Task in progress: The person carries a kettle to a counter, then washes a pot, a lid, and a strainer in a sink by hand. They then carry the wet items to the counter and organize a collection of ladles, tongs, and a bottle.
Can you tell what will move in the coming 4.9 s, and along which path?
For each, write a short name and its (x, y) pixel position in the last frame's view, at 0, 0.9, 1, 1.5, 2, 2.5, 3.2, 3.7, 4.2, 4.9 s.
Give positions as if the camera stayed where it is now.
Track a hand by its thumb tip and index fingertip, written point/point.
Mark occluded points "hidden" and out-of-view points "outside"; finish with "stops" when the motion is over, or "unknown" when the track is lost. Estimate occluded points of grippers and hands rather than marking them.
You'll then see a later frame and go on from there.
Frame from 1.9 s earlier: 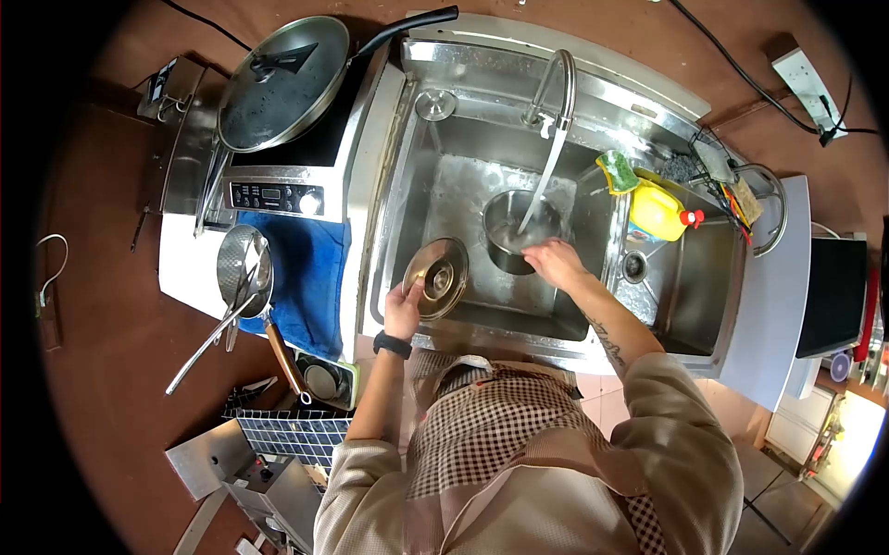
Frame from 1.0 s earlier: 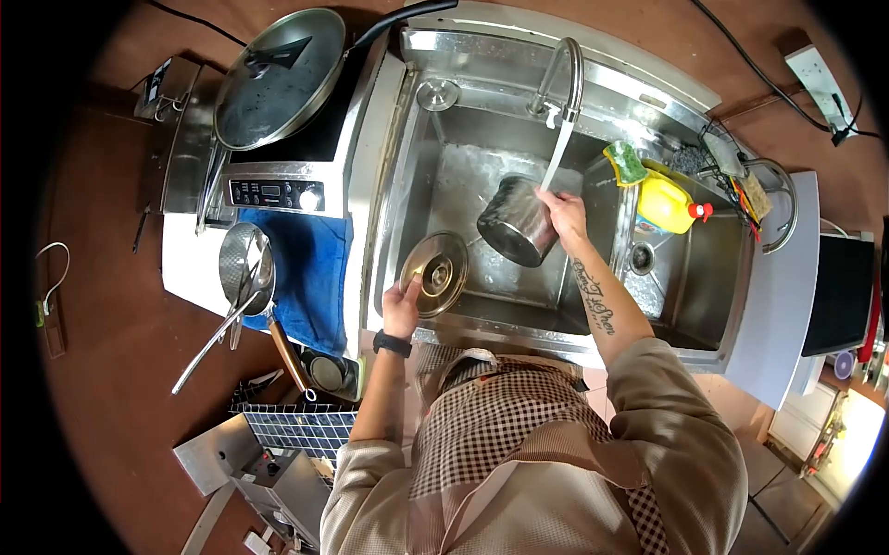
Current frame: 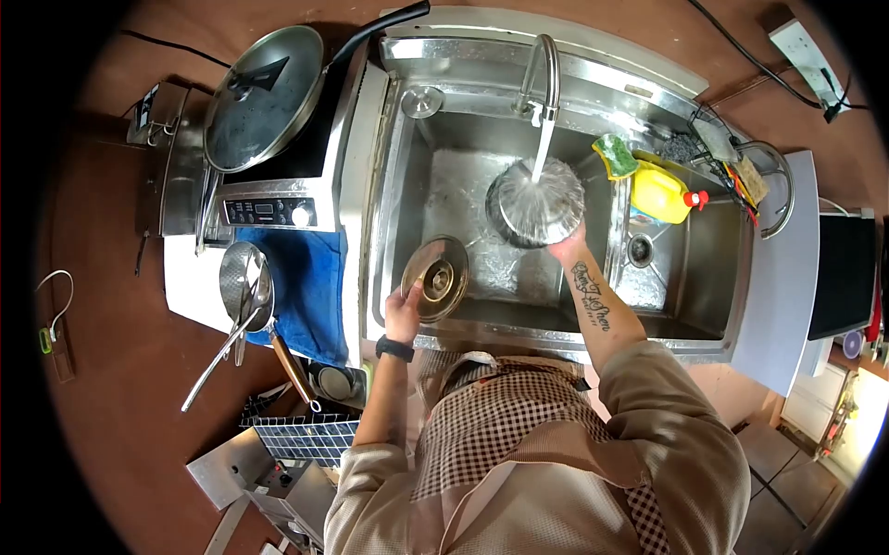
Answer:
steel pot: (535, 203) (538, 187) (528, 215) (547, 247) (597, 281) (594, 278) (542, 284) (500, 283) (436, 303) (443, 287)
steel pot lid: (436, 279) (426, 281) (424, 280) (440, 250) (489, 242) (533, 236) (503, 254) hidden hidden hidden
left hand: (418, 283)/(422, 283) (406, 289)/(411, 287) (405, 286)/(412, 287) (400, 251)/(410, 254) (549, 182)/(557, 177) (499, 218)/(503, 218) (478, 244)/(514, 248) (441, 272)/(470, 271) (392, 292)/(422, 290) (376, 285)/(408, 283)
right hand: (569, 199)/(551, 190) (545, 238)/(531, 226) (534, 253)/(525, 246) (591, 235)/(578, 229) (646, 271)/(628, 263) (640, 260)/(614, 256) (582, 251)/(565, 248) (534, 219)/(530, 221) (576, 138)/(560, 124) (535, 136)/(510, 140)

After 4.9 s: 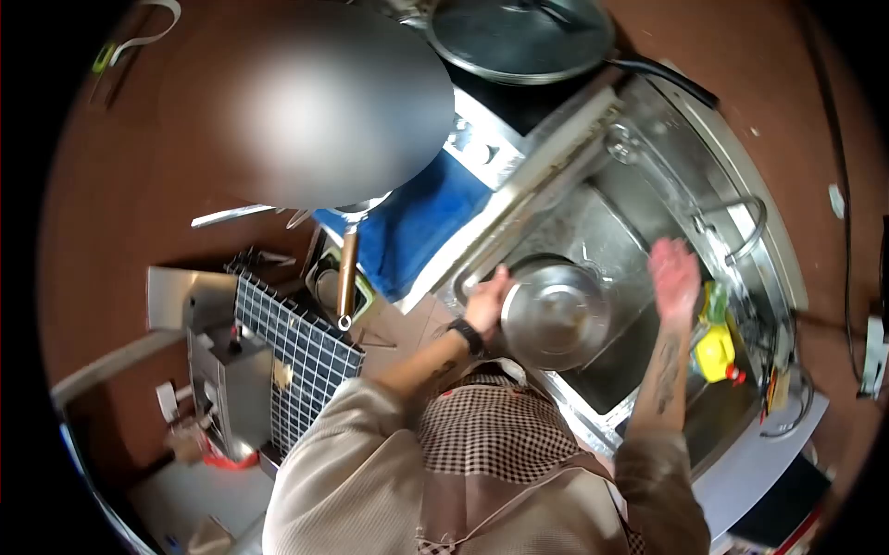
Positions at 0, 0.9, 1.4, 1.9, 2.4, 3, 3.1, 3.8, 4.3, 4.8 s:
steel pot: (553, 312) (650, 330) (667, 353) (623, 335) (504, 373) (339, 512) (334, 519) (316, 552) outside outside
saucepan with wooden handle: (354, 208) (354, 208) (332, 184) (305, 337) (312, 499) outside outside outside outside outside
long steel ladle: (257, 210) (257, 210) (290, 196) (262, 288) (270, 472) outside outside outside outside outside
small wire-handled strainer: hidden hidden hidden (297, 356) (322, 512) outside outside outside outside outside
left hand: (500, 267)/(523, 285) (299, 223)/(292, 194) (350, 263)/(354, 259) (357, 399)/(357, 396) (373, 525)/(372, 518) outside outside outside outside outside
right hand: (693, 255)/(673, 241) (677, 377)/(668, 360) (664, 391)/(656, 375) (645, 330)/(631, 318) (494, 407)/(484, 397) (320, 526)/(322, 523) (316, 531)/(318, 529) outside outside (287, 546)/(281, 541)

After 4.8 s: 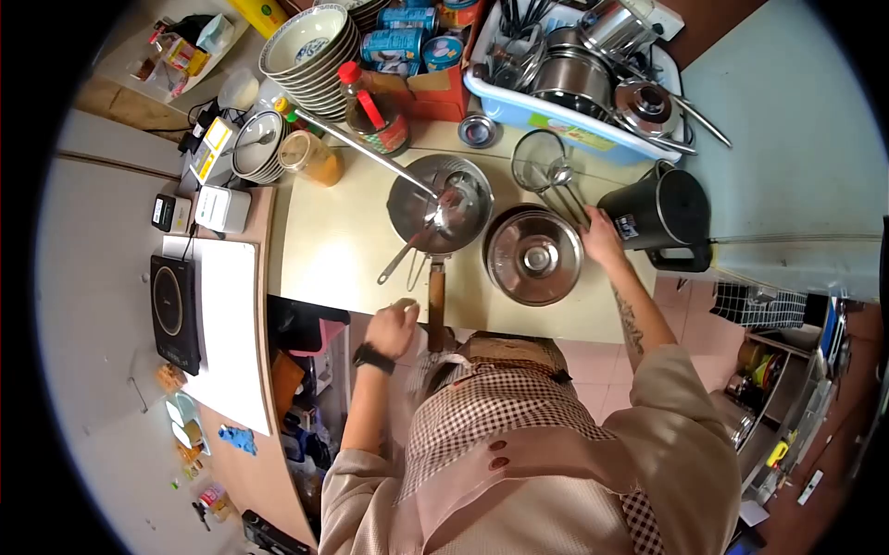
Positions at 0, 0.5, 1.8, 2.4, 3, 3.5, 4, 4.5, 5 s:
long steel ladle: (382, 160) (375, 154) (409, 280) (363, 275) (363, 275) (363, 275) (351, 278) (328, 283) (357, 269)
steel tongs: (569, 205) (557, 205) (337, 224) (337, 224) (299, 232) (250, 230) (287, 264) (262, 262) (311, 252)
steel tongs: hidden hidden hidden hidden (398, 288) (474, 303) (434, 306) (445, 319) (433, 280)
small steel ladle: (568, 187) (553, 188) (448, 215) (375, 233) (375, 233) (375, 233) (394, 228) (405, 230) (421, 226)
mesh skimmer with steel handle: (540, 161) (535, 165) (452, 208) (437, 226) (437, 226) (437, 226) (437, 226) (440, 209) (452, 202)
left hand: (415, 306)/(412, 304) (361, 175)/(370, 155) (437, 321)/(442, 318) (346, 312)/(349, 306) (299, 260)/(289, 238) (278, 269)/(279, 262) (306, 330)/(317, 306) (282, 341)/(298, 314) (302, 288)/(292, 266)
right hand: (583, 227)/(589, 207) (566, 225)/(573, 221) (479, 260)/(487, 259) (464, 247)/(484, 235) (397, 306)/(393, 274) (445, 278)/(442, 274) (376, 293)/(386, 266) (401, 298)/(398, 279) (423, 288)/(438, 278)

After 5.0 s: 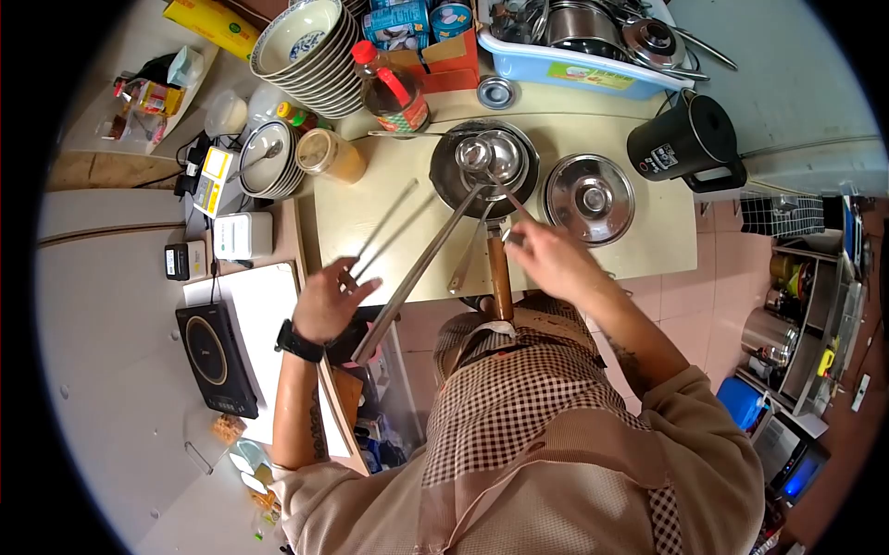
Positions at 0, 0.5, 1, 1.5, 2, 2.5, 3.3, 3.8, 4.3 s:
long steel ladle: (426, 254) (426, 254) (426, 254) (426, 254) (433, 203) (413, 211) (380, 224) (380, 224) (382, 134)
steel tongs: (386, 236) (444, 185) (415, 192) (427, 184) (441, 174) (441, 194) (408, 213) hidden hidden
steel tongs: (517, 239) (538, 244) (562, 251) (522, 258) (581, 229) (618, 239) (410, 153) (409, 155) (418, 136)
small steel ladle: (497, 183) (498, 178) (510, 191) (513, 181) (558, 169) (571, 163) (408, 170) stops
small wire-handled strainer: (424, 135) (424, 135) (445, 133) (508, 133) (474, 162) hidden hidden hidden hidden
left hand: (374, 283)/(355, 264) (440, 201)/(431, 185) (409, 143)/(408, 139) (480, 131)/(473, 134) (433, 192)/(431, 197) (428, 191)/(423, 196) (409, 356)/(405, 349) (478, 321)/(471, 297) (406, 254)/(399, 236)
right hand: (511, 248)/(520, 236) (486, 241)/(494, 235) (543, 247)/(554, 240) (512, 247)/(521, 239) (570, 249)/(577, 236) (592, 238)/(600, 222) (382, 159)/(402, 138) (503, 272)/(514, 270) (539, 293)/(544, 290)

